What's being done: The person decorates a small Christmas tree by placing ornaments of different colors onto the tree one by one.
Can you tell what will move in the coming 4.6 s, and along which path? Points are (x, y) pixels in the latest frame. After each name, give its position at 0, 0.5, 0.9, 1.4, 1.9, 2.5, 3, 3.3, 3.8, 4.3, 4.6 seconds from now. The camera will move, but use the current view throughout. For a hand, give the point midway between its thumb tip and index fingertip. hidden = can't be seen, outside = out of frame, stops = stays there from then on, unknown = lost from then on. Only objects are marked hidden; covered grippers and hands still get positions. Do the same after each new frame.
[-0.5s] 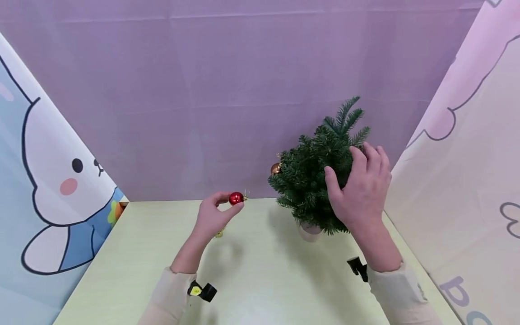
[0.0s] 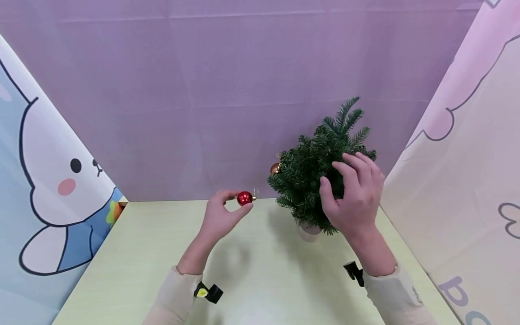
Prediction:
shiny bright red ball ornament: (245, 199) (252, 197) (258, 195) (263, 193) (266, 193) (273, 193) (275, 194) (277, 195) (277, 198) stops
left hand: (246, 201) (254, 199) (259, 197) (265, 196) (269, 195) (275, 194) stops
right hand: (329, 170) (315, 183) (313, 179) (336, 159) (336, 155) (336, 156) (338, 154) (301, 176) (289, 190) (291, 199) (294, 193)

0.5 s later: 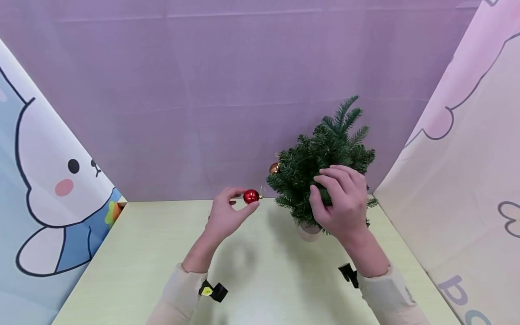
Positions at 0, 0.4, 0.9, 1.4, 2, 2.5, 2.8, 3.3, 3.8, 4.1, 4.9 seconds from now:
shiny bright red ball ornament: (251, 197) (256, 195) (262, 193) (265, 193) (271, 193) (274, 194) (275, 195) (276, 198) (276, 198) (279, 200) (288, 201)
left hand: (252, 199) (258, 197) (264, 196) (268, 194) (273, 194) (277, 196) (279, 197) (279, 200) (277, 198) (277, 197) (290, 190)
right hand: (314, 182) (311, 179) (334, 158) (335, 154) (334, 156) (337, 154) (299, 176) (288, 190) (290, 199) (293, 192) (295, 185)

